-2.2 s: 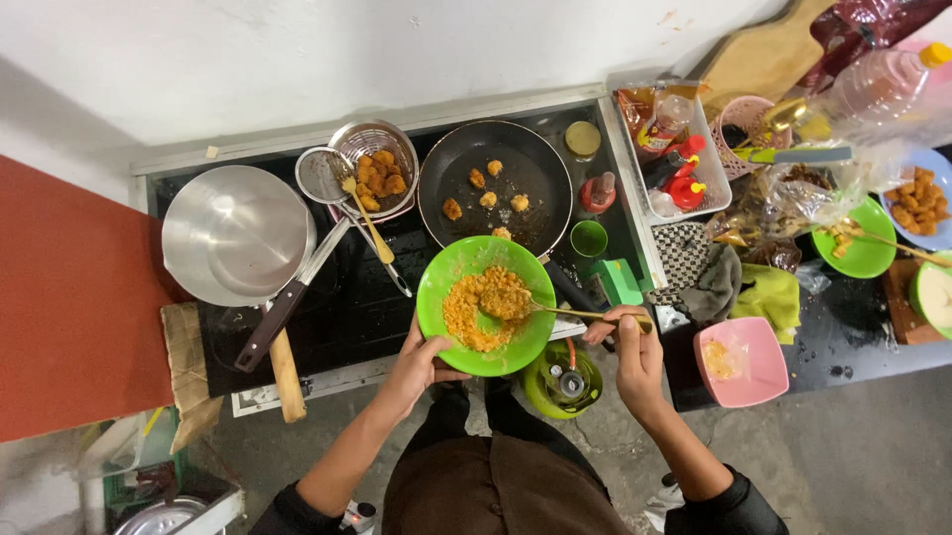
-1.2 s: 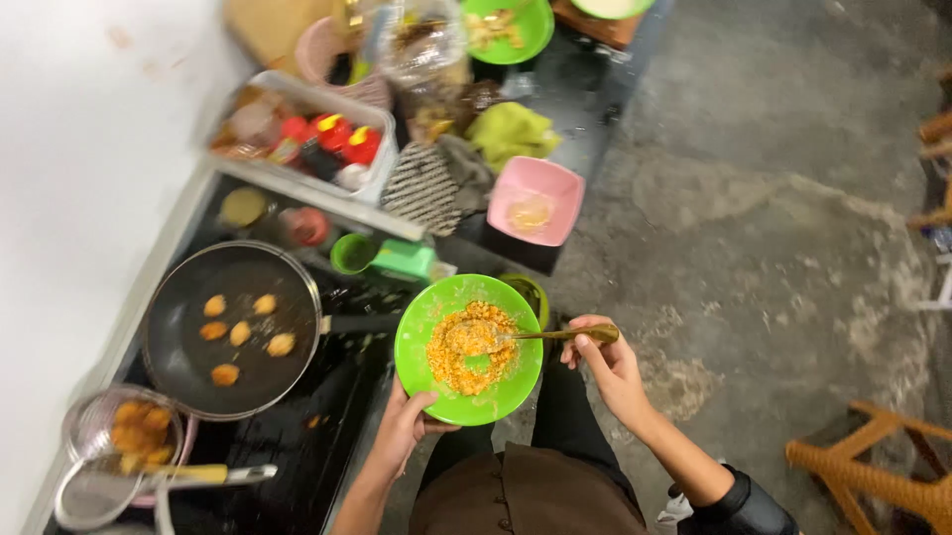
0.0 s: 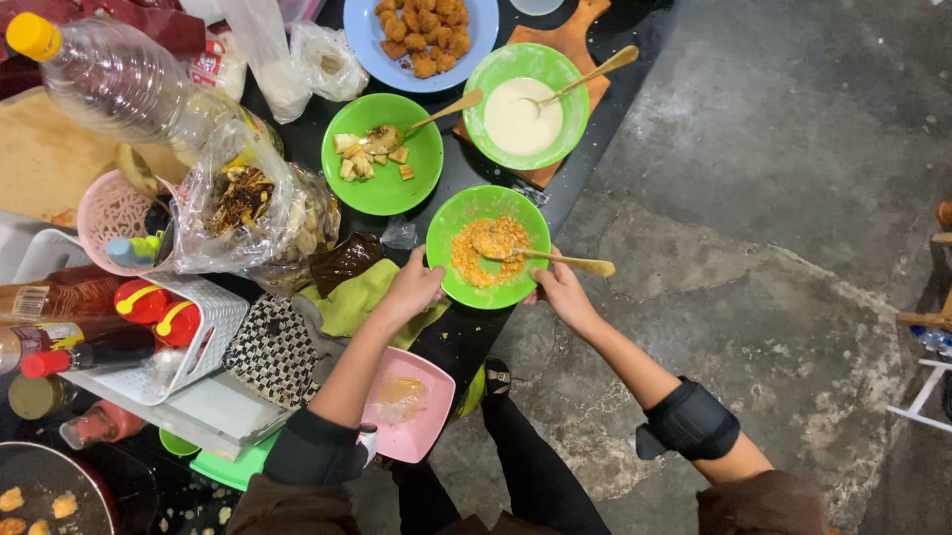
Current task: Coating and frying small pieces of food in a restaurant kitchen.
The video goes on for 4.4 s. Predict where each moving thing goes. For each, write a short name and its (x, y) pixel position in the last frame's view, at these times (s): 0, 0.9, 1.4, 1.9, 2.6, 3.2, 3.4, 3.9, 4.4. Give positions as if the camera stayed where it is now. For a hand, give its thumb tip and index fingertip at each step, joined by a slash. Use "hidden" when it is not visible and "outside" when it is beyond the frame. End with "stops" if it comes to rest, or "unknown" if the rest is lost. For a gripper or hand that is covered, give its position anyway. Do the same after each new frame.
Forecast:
green bowl of breadcrumbs: (488, 247) (478, 293) stops
gold spoon: (541, 256) (534, 284) stops
left hand: (443, 269)/(430, 247) (310, 481)/(315, 449) outside outside outside outside outside outside outside
right hand: (536, 269)/(538, 240) (387, 435)/(374, 417) outside outside outside outside outside outside outside

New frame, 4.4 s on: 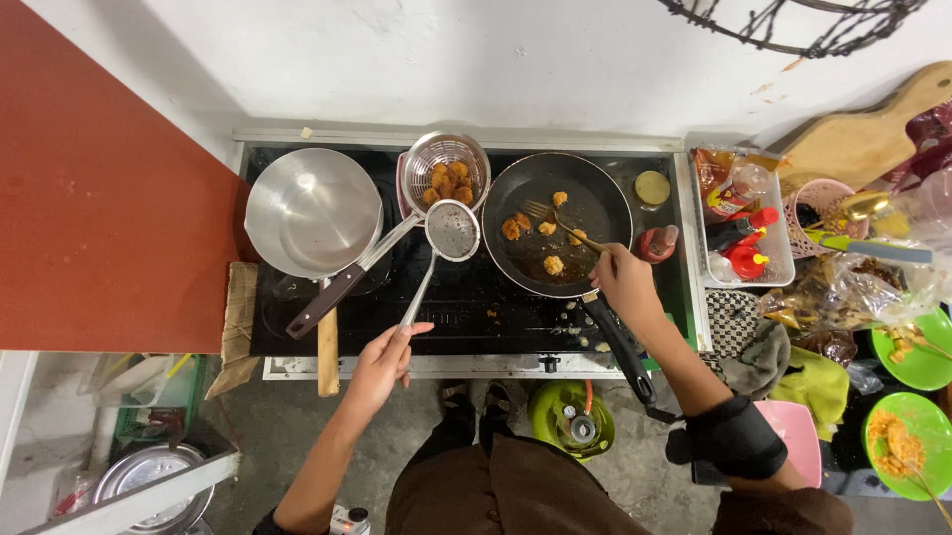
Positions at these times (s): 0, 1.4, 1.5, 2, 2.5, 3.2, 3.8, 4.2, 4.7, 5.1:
gold fork: (570, 230) (538, 265) (532, 265) (524, 259) (540, 240) (571, 255) (538, 273) (521, 275) (520, 260) (520, 255)
small mesh skimmer: (452, 230) (456, 245) (457, 245) (452, 236) (420, 156) (438, 202) (464, 257) (451, 245) (423, 152) (407, 174)
fried breaded nugget: (510, 229) (486, 238) (474, 245) (467, 243) (434, 169) hidden hidden hidden hidden hidden
fried breaded nugget: (522, 220) (522, 220) (522, 220) (522, 220) (522, 220) (522, 220) (484, 241) (452, 247) (432, 155) hidden
left hand: (405, 327)/(430, 325) (415, 332)/(439, 331) (418, 330)/(441, 330) (403, 326)/(431, 324) (413, 255)/(429, 253) (409, 301)/(429, 298) (416, 339)/(440, 341) (401, 330)/(429, 330) (414, 254)/(422, 250) (400, 276)/(405, 271)
right hand: (602, 254)/(598, 252) (586, 291)/(572, 298) (582, 292)/(568, 301) (560, 281)/(547, 281) (577, 272)/(568, 266) (596, 281)/(594, 273) (581, 299)/(569, 296) (557, 297)/(544, 294) (558, 290)/(549, 281) (561, 287)/(552, 279)

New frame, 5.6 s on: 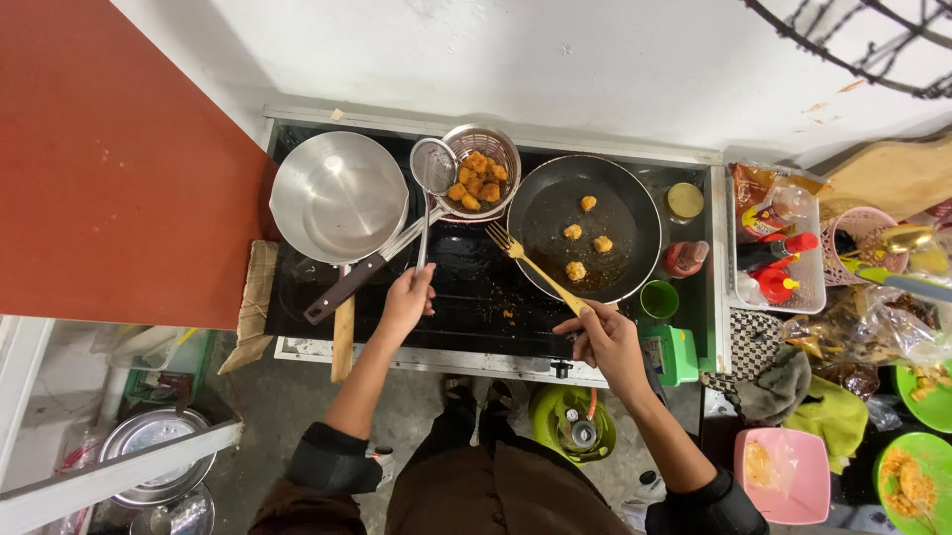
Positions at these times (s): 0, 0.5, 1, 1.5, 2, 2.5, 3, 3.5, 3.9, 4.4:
gold fork: (537, 270) (571, 278) (556, 296) (526, 271) (476, 217) (438, 215) (438, 215) (438, 215) hidden hidden
left hand: (430, 268)/(433, 281) (434, 272)/(440, 275) (449, 279)/(462, 280) (440, 281)/(448, 284) (422, 298)/(423, 279) (373, 292)/(384, 277) (399, 291)/(411, 279) (532, 397)/(539, 389) outside outside
right hand: (587, 308)/(574, 298) (623, 323)/(604, 313) (615, 337)/(592, 334) (565, 317)/(547, 311) (489, 256)/(480, 250) (429, 250)/(438, 239) (451, 276)/(450, 261) (619, 459)/(604, 435) outside outside

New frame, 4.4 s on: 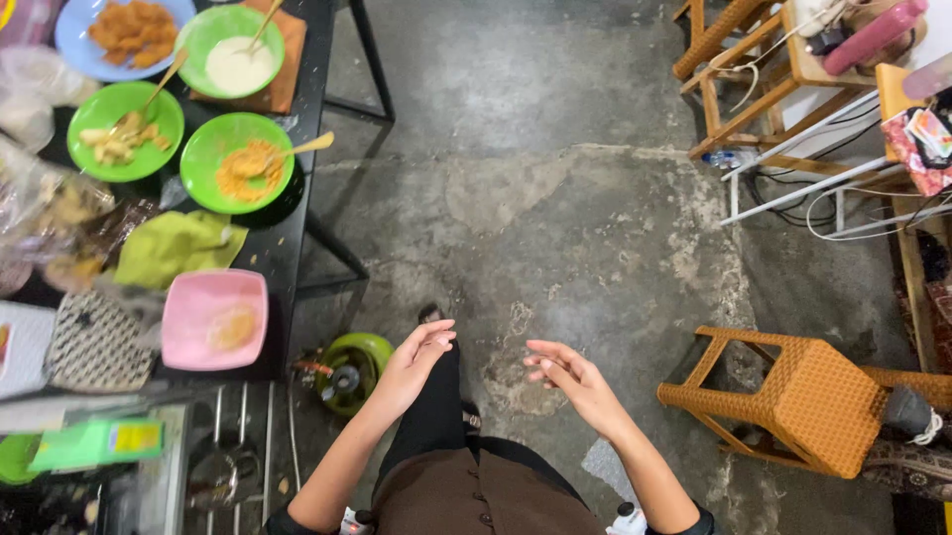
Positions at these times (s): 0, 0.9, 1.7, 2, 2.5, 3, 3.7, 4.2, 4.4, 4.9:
green plate of chopped food: (126, 131) (126, 131) (126, 131) (126, 131) (126, 131) (146, 96) outside outside stops
gold spoon: (153, 95) (153, 95) (153, 95) (153, 95) (153, 95) (158, 53) outside outside outside outside
bunch of pale chopped food pieces: hidden hidden (167, 102) (167, 102) (167, 102) (167, 102) (227, 70) (254, 52) (252, 43) (239, 33)
left hand: (442, 343)/(452, 325) (372, 51)/(376, 48) (298, 58)/(290, 61) (275, 99)/(269, 104) (208, 171)/(184, 194) (207, 169)/(182, 182) (221, 101)/(187, 115) (230, 89)/(193, 97) stops
right hand: (546, 362)/(531, 346) outside outside outside/(257, 14) (215, 57)/(182, 54) (175, 28)/(173, 47) outside outside outside outside

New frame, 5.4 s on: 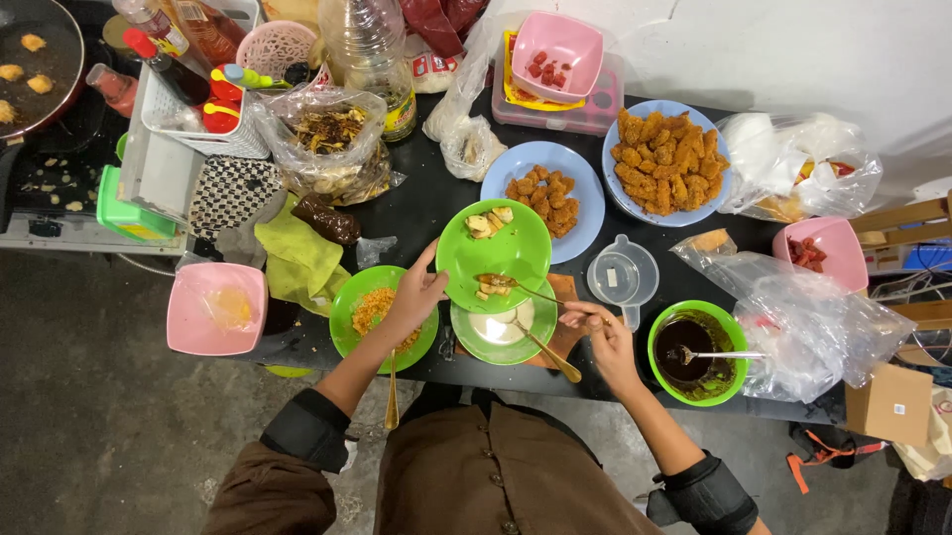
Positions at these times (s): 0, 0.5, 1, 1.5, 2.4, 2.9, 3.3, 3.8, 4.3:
green plate of chopped food: (492, 256) (492, 248) (484, 245) (484, 251) (477, 244) (462, 244) (453, 243) (488, 249) (498, 241)
gold spoon: (537, 296) (532, 302) (543, 305) (544, 310) (544, 307) (515, 248) (489, 259) (513, 274) (557, 301)
bunch of pale chopped food pieces: (491, 287) (495, 279) (493, 275) (488, 302) (485, 316) stops
left hand: (448, 274)/(441, 236) (447, 269)/(438, 232) (440, 267)/(431, 231) (441, 271)/(433, 234) (434, 268)/(423, 231) (420, 272)/(407, 240) (411, 271)/(400, 239) (441, 269)/(435, 234) (454, 265)/(447, 229)
right hand: (589, 315)/(569, 305) (580, 329)/(562, 317) (592, 337)/(573, 324) (589, 337)/(571, 326) (593, 333)/(574, 324) (567, 276)/(549, 262) (538, 271)/(520, 267) (563, 294)/(545, 289) (606, 322)/(590, 318)

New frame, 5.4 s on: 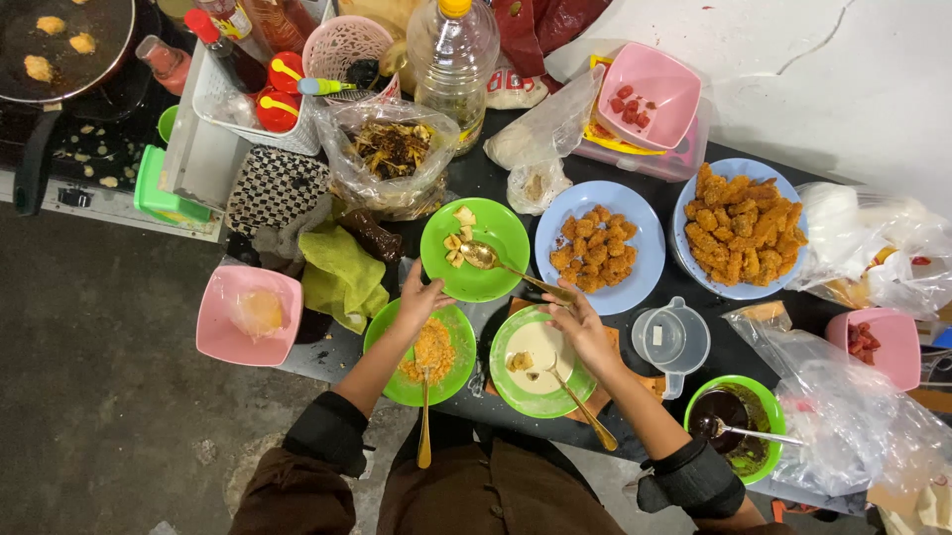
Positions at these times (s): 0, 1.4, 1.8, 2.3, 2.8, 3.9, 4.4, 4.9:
gold spoon: (580, 403) (586, 378) (599, 388) (576, 375) (590, 381) (585, 395) (562, 387) (574, 373)
left hand: (441, 279)/(431, 254) (447, 378)/(450, 358) (380, 363)/(363, 342) (387, 350)/(364, 328) (406, 355)/(378, 335) (400, 355)/(392, 340) stops
right hand: (555, 306)/(559, 280) (632, 392)/(608, 376) (644, 414)/(625, 391) (625, 397)/(606, 381) (629, 405)/(613, 386) (635, 427)/(619, 405) (614, 413)/(595, 395) (624, 394)/(605, 379)

